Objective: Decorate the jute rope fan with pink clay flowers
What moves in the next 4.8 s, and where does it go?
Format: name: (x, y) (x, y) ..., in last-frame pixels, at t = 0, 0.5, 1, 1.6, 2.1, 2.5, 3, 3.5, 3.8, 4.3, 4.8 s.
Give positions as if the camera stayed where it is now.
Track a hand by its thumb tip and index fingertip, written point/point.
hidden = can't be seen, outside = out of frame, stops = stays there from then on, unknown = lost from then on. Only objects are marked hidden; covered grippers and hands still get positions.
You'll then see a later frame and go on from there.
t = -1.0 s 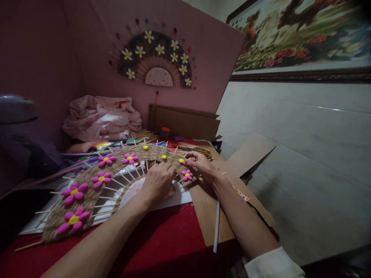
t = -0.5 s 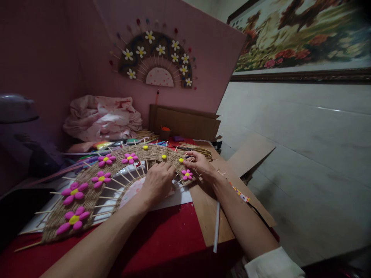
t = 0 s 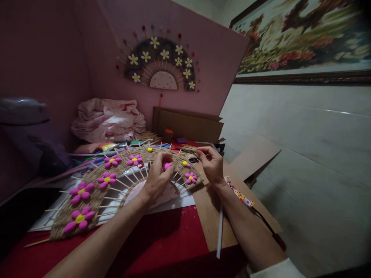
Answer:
pink clay piece: (168, 166) (178, 168) (178, 168) (177, 170) (174, 166) (175, 166) (175, 169) (184, 166) (182, 168) stops
left hand: (174, 165)/(174, 159) (180, 161)/(179, 157) (181, 163)/(177, 164) (182, 161)/(177, 168) (180, 165)/(177, 164) (181, 166)/(178, 164) (181, 170)/(178, 168) (184, 166)/(182, 171) (184, 165)/(180, 174) (182, 164)/(175, 177) (184, 165)/(178, 178)
right hand: (197, 152)/(197, 151) (180, 172)/(179, 165) (182, 169)/(179, 168) (182, 170)/(179, 170) (180, 169)/(179, 168) (181, 169)/(180, 170) (179, 174)/(180, 175) (183, 169)/(184, 165) (183, 171)/(181, 165) stops

